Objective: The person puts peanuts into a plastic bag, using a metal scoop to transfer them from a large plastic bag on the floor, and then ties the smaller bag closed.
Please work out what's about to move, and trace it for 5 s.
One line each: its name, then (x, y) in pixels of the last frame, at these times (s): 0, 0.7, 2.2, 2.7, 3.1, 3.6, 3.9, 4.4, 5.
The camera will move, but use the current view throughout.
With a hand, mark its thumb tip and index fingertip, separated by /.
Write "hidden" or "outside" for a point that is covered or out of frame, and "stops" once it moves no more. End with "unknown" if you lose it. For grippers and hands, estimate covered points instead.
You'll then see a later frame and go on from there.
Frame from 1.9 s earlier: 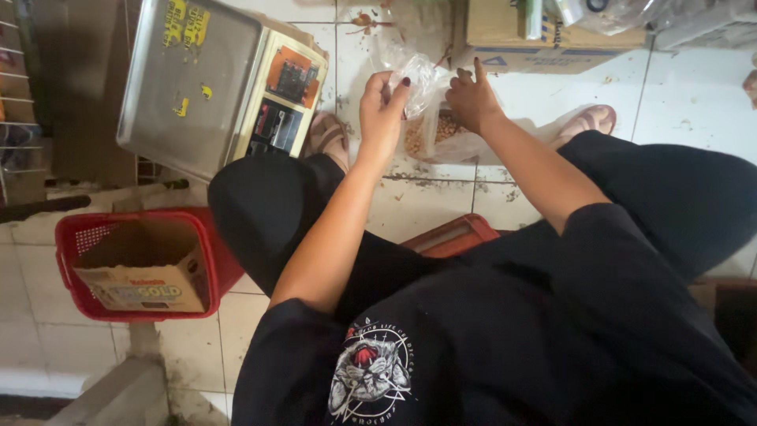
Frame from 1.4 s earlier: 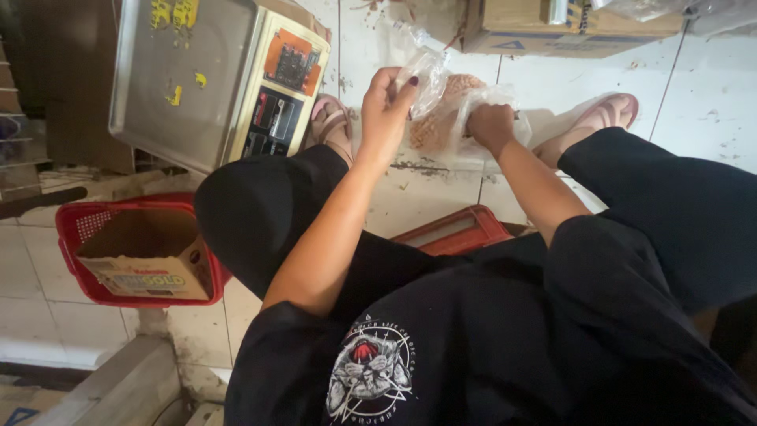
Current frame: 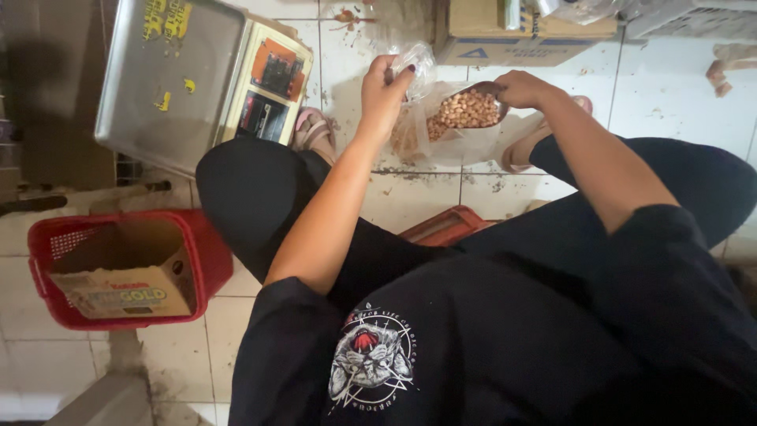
small clear plastic bag: (413, 71) (428, 85) (414, 91) (416, 86) (417, 87) (418, 82) (422, 90) (427, 99) (427, 109)
metal scoop: (471, 108) (479, 76) (450, 126) (457, 130) (446, 116) (475, 112) (489, 115) (495, 80) (451, 77)
large clear plastic bag of peanuts: (447, 133) (447, 133) (447, 133) (438, 128) (441, 128) (431, 138) stops
left hand: (412, 70)/(406, 63) (436, 68)/(437, 57) (396, 83)/(397, 71) (398, 80)/(400, 69) (401, 78)/(403, 65) (402, 75)/(404, 63) (404, 72)/(406, 63) (416, 73)/(420, 67) (417, 69)/(424, 57)
right hand: (499, 98)/(495, 95) (519, 63)/(518, 66) (452, 127)/(455, 125) (462, 134)/(460, 132) (454, 102)/(448, 102) (495, 107)/(486, 106) (515, 110)/(506, 109) (531, 74)/(523, 75) (474, 52)/(481, 50)

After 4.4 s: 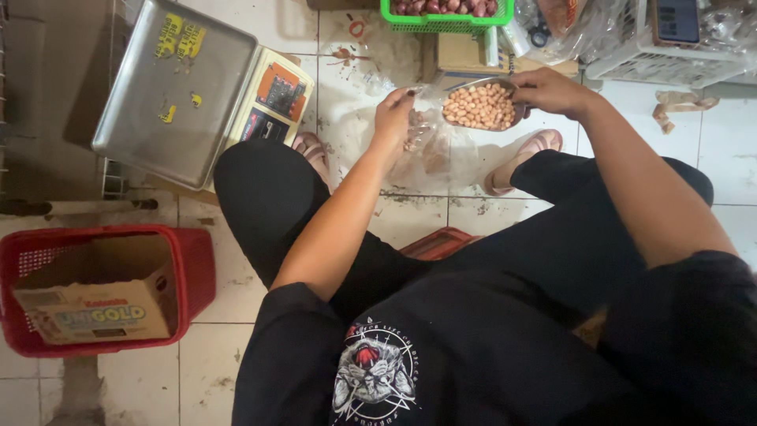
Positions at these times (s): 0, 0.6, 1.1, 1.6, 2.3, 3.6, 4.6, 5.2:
small clear plastic bag: (421, 121) (421, 129) (394, 107) (388, 106) (397, 109) (409, 126) (396, 115) (390, 115)
metal scoop: (483, 104) (445, 98) (469, 156) (427, 132) (450, 163) (452, 92) (475, 171) (425, 127)
left hand: (411, 97)/(415, 93) (412, 93)/(418, 83) (375, 94)/(380, 85) (373, 91)/(379, 81) (382, 96)/(385, 87) (404, 92)/(409, 87) (381, 96)/(386, 87) (377, 103)/(380, 93)
right hand: (514, 99)/(507, 101) (466, 76)/(471, 75) (487, 148)/(491, 143) (448, 130)/(450, 125) (439, 167)/(438, 159) (486, 83)/(486, 84) (487, 169)/(508, 167) (441, 131)/(452, 123)

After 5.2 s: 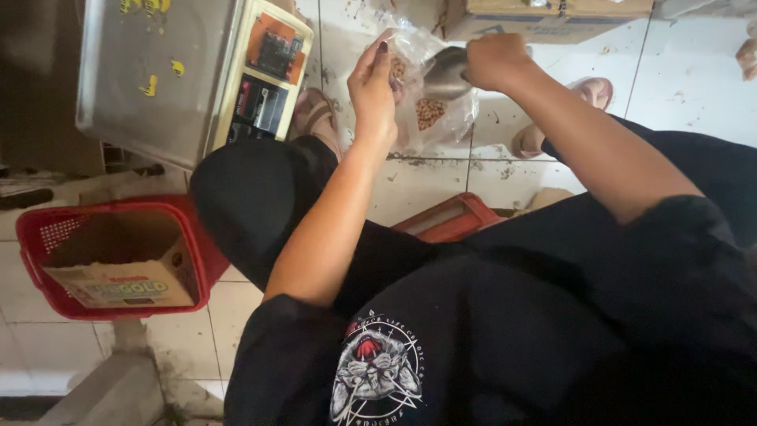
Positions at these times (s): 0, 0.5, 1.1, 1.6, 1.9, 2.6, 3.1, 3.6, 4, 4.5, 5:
small clear plastic bag: (402, 66) (403, 78) (404, 78) (411, 76) (412, 76) (421, 81) (416, 89) (400, 77) (385, 84) (417, 61) (426, 61)
metal scoop: (447, 72) (446, 98) (443, 105) (458, 111) (479, 109) (468, 56) (440, 55) (502, 95) (476, 115) (474, 126) (489, 110)
left hand: (385, 51)/(390, 36) (384, 62)/(391, 54) (389, 64)/(395, 52) (393, 63)/(399, 53) (395, 56)/(402, 45) (410, 44)/(416, 37) (400, 47)/(408, 36) (381, 51)/(385, 39) (366, 54)/(371, 47) (415, 33)/(420, 33) (422, 45)/(422, 40)
right hand: (466, 78)/(480, 66) (469, 105)/(469, 101) (454, 104)/(458, 103) (476, 111)/(475, 111) (496, 104)/(491, 101) (516, 29)/(521, 25) (476, 20)/(488, 9) (531, 86)/(542, 91) (497, 110)/(506, 118) (493, 124)/(502, 131) (516, 109)/(519, 111)

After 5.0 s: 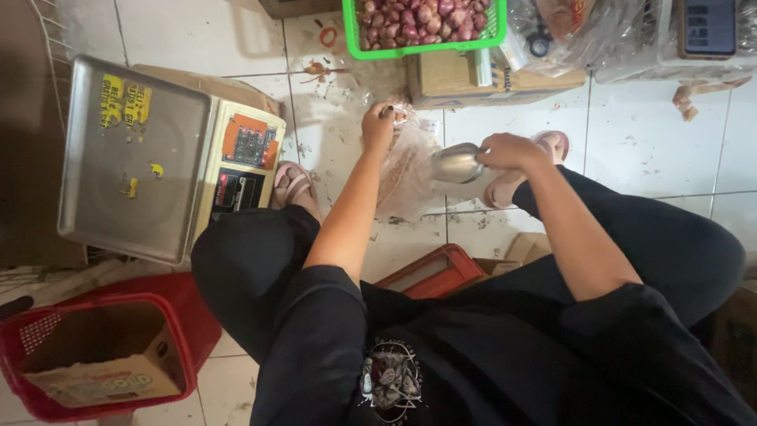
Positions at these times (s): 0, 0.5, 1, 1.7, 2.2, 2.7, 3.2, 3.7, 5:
small clear plastic bag: (396, 118) (385, 124) (374, 114) (371, 102) stops
metal scoop: (457, 163) (452, 87) (444, 74) (446, 74) stops
left hand: (391, 107)/(391, 103) (371, 96)/(374, 98) (369, 107)/(363, 100) (384, 111)/(374, 112) (404, 165)/(400, 160) (378, 169)/(378, 173) (372, 174)/(377, 171) (381, 169)/(369, 160) (413, 174)/(401, 158)
right hand: (482, 159)/(485, 160) (480, 98)/(485, 86) (477, 71)/(483, 68) (473, 84)/(484, 55) (424, 180)/(465, 144) (429, 163)/(423, 154) (443, 160)/(433, 156) (441, 152)/(435, 154) (435, 157)/(431, 159)

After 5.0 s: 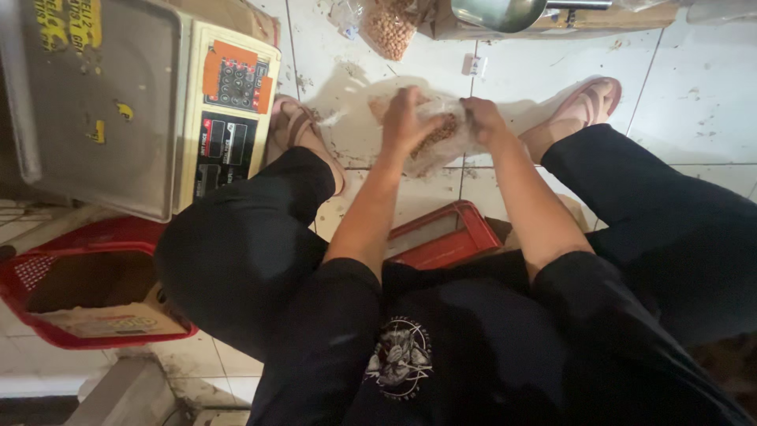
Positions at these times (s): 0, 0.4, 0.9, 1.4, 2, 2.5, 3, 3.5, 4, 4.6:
large clear plastic bag of peanuts: (434, 133) (428, 131) (434, 100) (438, 104) (515, 194) (518, 143) (542, 133) (516, 185) outside outside
small clear plastic bag: hidden hidden hidden hidden hidden hidden hidden outside (547, 4) (572, 60)
left hand: (432, 119)/(419, 98) (406, 110)/(403, 107) (400, 79)/(402, 87) (416, 103)/(394, 90) (455, 108)/(441, 84) (461, 87)/(453, 74) (466, 95)/(459, 79) (476, 83)/(469, 70) (542, 83)/outside (528, 97)/(519, 48)
right hand: (460, 97)/(454, 98) (443, 118)/(463, 91) (472, 81)/(471, 79) (452, 103)/(449, 93) (517, 37)/(523, 10) outside outside outside outside outside/(611, 5)

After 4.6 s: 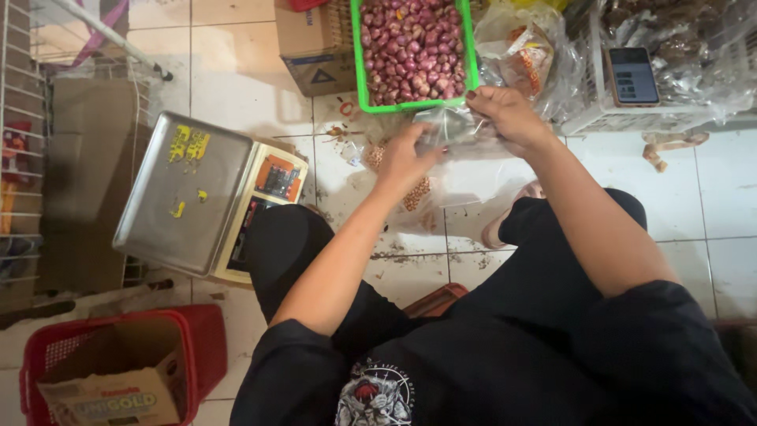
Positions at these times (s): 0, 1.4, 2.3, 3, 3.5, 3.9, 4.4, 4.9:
small clear plastic bag: (459, 130) (429, 160) hidden (424, 202) (446, 157) (437, 147) (434, 141) (437, 140)
left hand: (442, 148)/(434, 129) (418, 129)/(412, 140) (423, 153)/(435, 152) (427, 140)/(435, 144) (438, 148)/(440, 147) (429, 140)/(422, 145) (420, 131)/(415, 141) (431, 156)/(424, 144)
right hand: (470, 96)/(467, 107) (433, 152)/(427, 128) (413, 176)/(404, 169) (423, 168)/(419, 166) (453, 120)/(447, 102) (446, 127)/(452, 112) (444, 142)/(449, 133) (458, 135)/(454, 133)

